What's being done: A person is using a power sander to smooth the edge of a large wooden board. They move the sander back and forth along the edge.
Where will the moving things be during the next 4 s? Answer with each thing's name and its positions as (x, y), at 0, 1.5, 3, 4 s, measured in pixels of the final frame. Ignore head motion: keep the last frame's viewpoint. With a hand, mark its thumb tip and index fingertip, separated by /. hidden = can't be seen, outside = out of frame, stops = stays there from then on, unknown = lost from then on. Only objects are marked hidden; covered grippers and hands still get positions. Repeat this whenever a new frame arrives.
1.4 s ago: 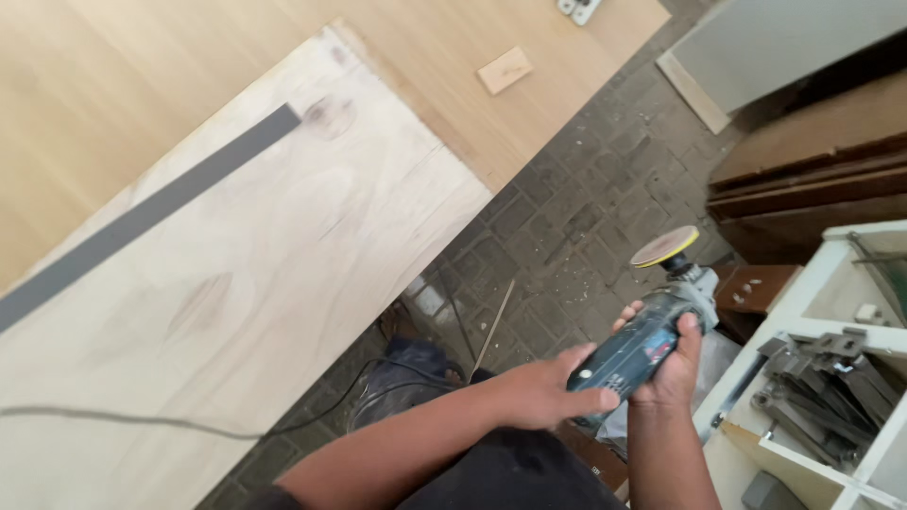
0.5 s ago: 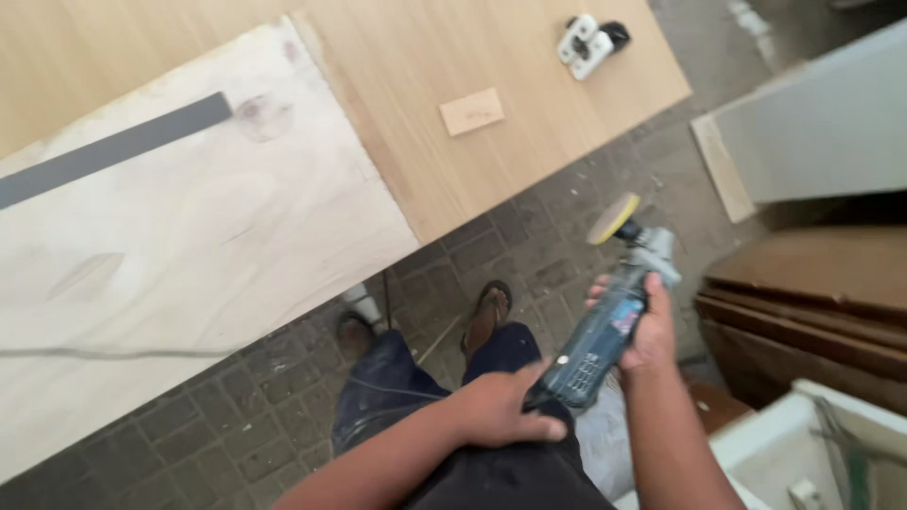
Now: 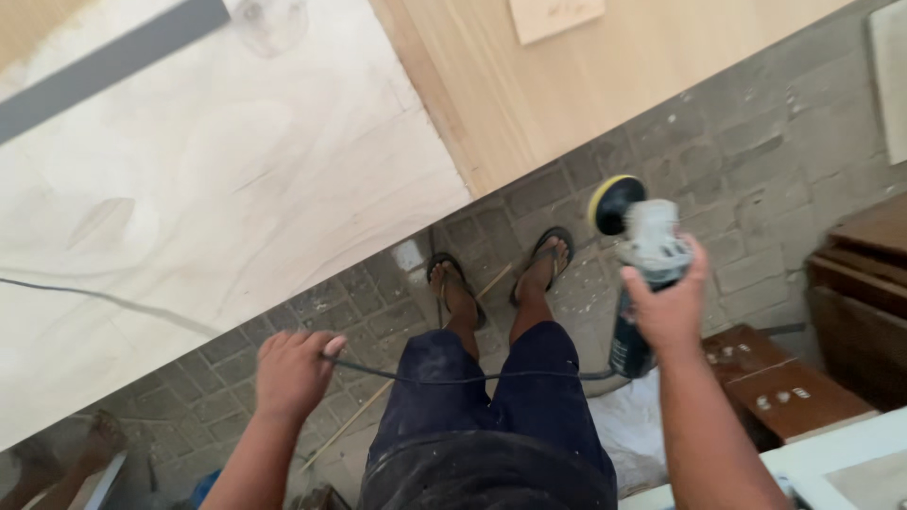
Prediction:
power sander with yellow-rimmed disc: (649, 258) (533, 223) (534, 218) (551, 212)
black power cord: (346, 364) (391, 244) stops
left hand: (341, 342)/(338, 339) (471, 243)/(456, 225) (471, 238)/(458, 231) (472, 240)/(460, 232)
right hand: (629, 273)/(683, 238) (519, 248)/(563, 212) (514, 244)/(561, 209) (533, 239)/(582, 201)

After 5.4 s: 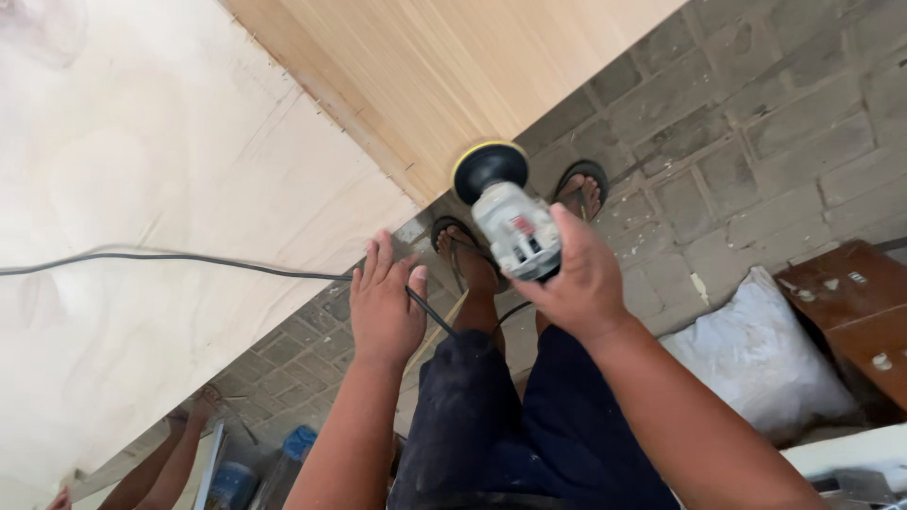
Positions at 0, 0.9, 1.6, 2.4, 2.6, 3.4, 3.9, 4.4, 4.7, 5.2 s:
power sander with yellow-rimmed disc: (513, 229) (674, 127) (566, 205) (626, 167) (560, 205) (569, 194) (495, 234) (680, 114) (864, 3) outside
black power cord: (340, 276) (345, 278) (341, 279) (337, 281) (338, 281) (335, 280) (332, 280) (363, 239) (444, 176) (445, 184)
left hand: (425, 269)/(418, 258) (425, 271)/(420, 260) (423, 270)/(418, 261) (422, 269)/(420, 258) (421, 268)/(419, 258) (422, 269)/(418, 259) (420, 268)/(417, 259) (453, 232)/(448, 206) (540, 174)/(519, 138) (535, 178)/(503, 141)
right hand: (509, 264)/(555, 204) (622, 171)/(752, 110) (540, 249)/(619, 185) (582, 204)/(684, 164) (529, 249)/(617, 185) (535, 236)/(618, 185) (486, 273)/(536, 216) (627, 169)/(752, 93) (774, 76)/outside outside

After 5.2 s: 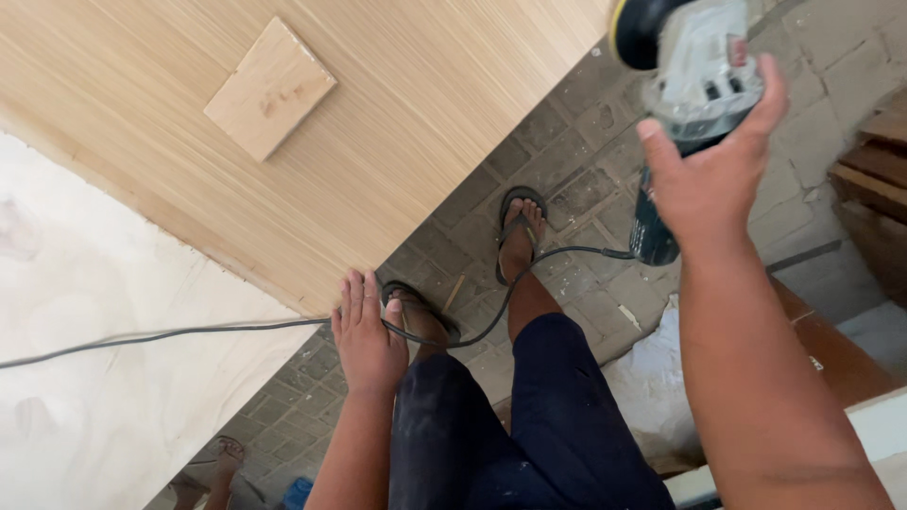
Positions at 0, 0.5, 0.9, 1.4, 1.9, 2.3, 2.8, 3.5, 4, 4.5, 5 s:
power sander with yellow-rimmed disc: (697, 82) (495, 258) (545, 205) (721, 48) outside outside (630, 131) outside outside outside outside
black power cord: (320, 320) (312, 325) (313, 320) (322, 316) (379, 326) (380, 323) (379, 253) (382, 256) stops
left hand: (394, 302)/(369, 273) (393, 303)/(370, 269) (394, 304)/(370, 271) (390, 304)/(367, 274) (388, 306)/(364, 277) (388, 302)/(362, 278) (463, 246)/(428, 207) (457, 251)/(425, 212) stops
right hand: (650, 125)/(763, 62) (493, 295)/(532, 233) (526, 246)/(591, 183) (669, 114)/(793, 29) outside outside (612, 187)/(696, 98) (800, 2)/outside outside (797, 14)/outside outside

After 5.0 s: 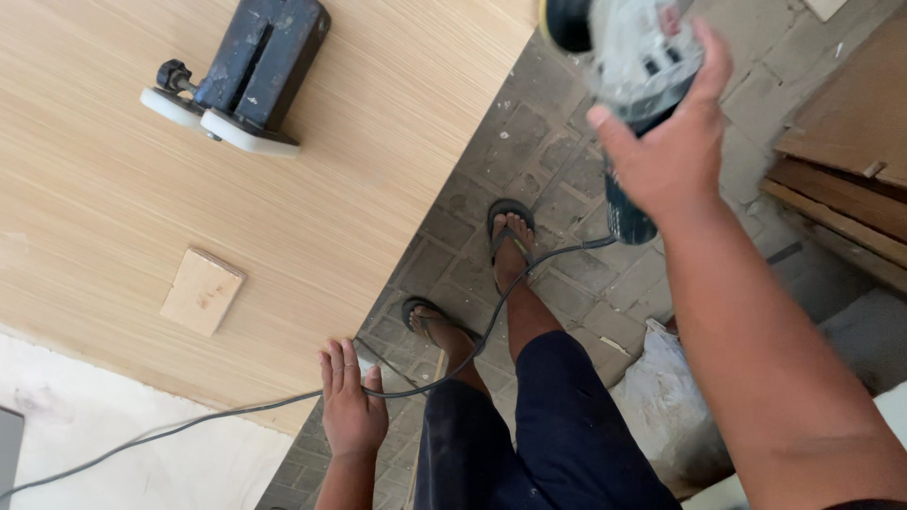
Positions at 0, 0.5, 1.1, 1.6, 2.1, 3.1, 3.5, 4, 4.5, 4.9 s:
power sander with yellow-rimmed disc: (642, 71) (625, 84) (644, 64) (671, 54) (558, 148) (614, 82) (587, 113) (665, 71) (497, 335) (386, 432)
black power cord: (315, 394) (315, 391) (314, 394) (315, 393) (315, 390) (317, 392) (317, 392) (320, 393) (281, 431) (252, 460)
left hand: (375, 371)/(346, 343) (375, 371)/(346, 343) (374, 373)/(346, 344) (375, 373)/(346, 344) (376, 370)/(347, 341) (376, 372)/(347, 343) (376, 372)/(347, 343) (379, 369)/(348, 342) (368, 421)/(333, 398) (321, 458)/(290, 439)
right hand: (601, 114)/(698, 30) (590, 137)/(684, 53) (605, 106)/(700, 21) (632, 84)/outside (548, 211)/(609, 116) (584, 147)/(672, 46) (568, 174)/(641, 78) (628, 113)/(728, 23) (489, 368)/(529, 324) (392, 457)/(401, 422)

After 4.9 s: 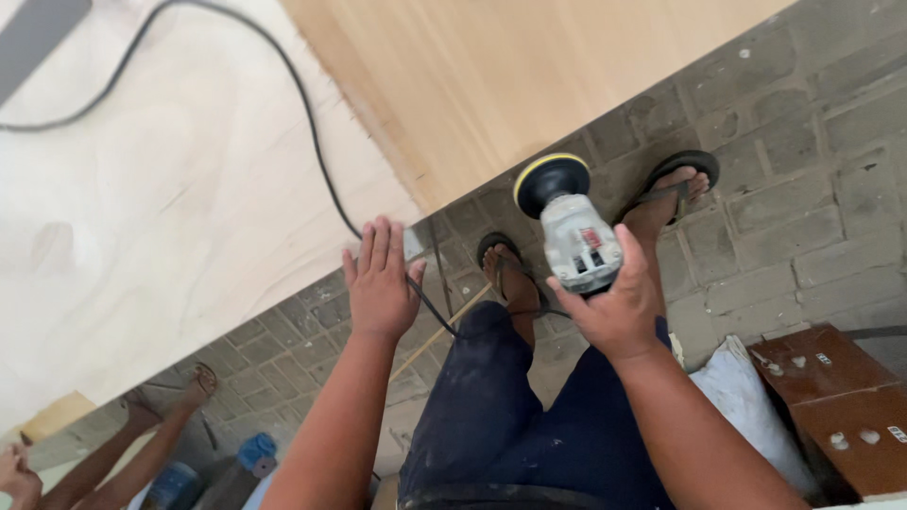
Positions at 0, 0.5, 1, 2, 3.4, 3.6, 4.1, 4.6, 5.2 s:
power sander with yellow-rimmed disc: (578, 241) (508, 249) (527, 231) outside outside outside outside outside outside
black power cord: (346, 221) (344, 225) (344, 223) (559, 132) (829, 55) (831, 60) (832, 66) (845, 63) (834, 67)
left hand: (425, 263)/(398, 224) (420, 265)/(394, 225) (419, 268)/(394, 226) (626, 158)/(600, 108) outside/(855, 127) outside/(856, 130) outside/(856, 132) outside/(868, 132) outside/(856, 137)
right hand: (556, 281)/(626, 227) (494, 280)/(542, 235) (511, 262)/(568, 218) outside outside outside outside outside outside

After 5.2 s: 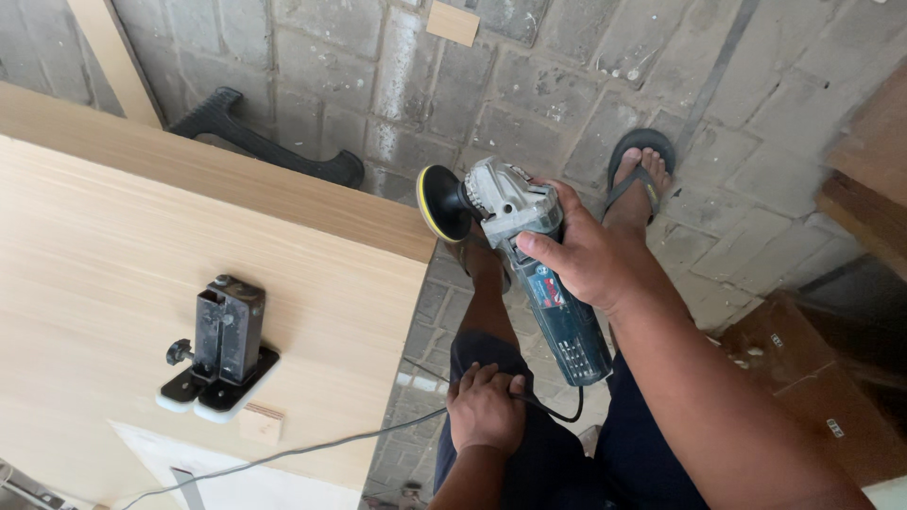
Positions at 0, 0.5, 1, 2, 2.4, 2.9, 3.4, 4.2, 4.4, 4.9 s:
power sander with yellow-rimmed disc: (527, 244) (527, 227) (532, 232) (525, 251) (527, 241) (534, 224) (527, 246) (903, 300) hidden outside
black power cord: (434, 414) (435, 412) (433, 411) (433, 409) (432, 409) (433, 409) (437, 407) outside outside outside
left hand: (519, 378)/(513, 380) (522, 378)/(514, 382) (520, 378)/(512, 376) (521, 376)/(511, 377) (519, 376)/(512, 378) (521, 375)/(513, 377) (525, 372)/(517, 372) outside/(356, 482) outside outside
right hand: (524, 234)/(527, 185) (524, 218)/(532, 172) (529, 219)/(526, 175) (524, 245)/(524, 189) (522, 233)/(521, 181) (531, 209)/(532, 171) (526, 239)/(521, 182) outside unknown

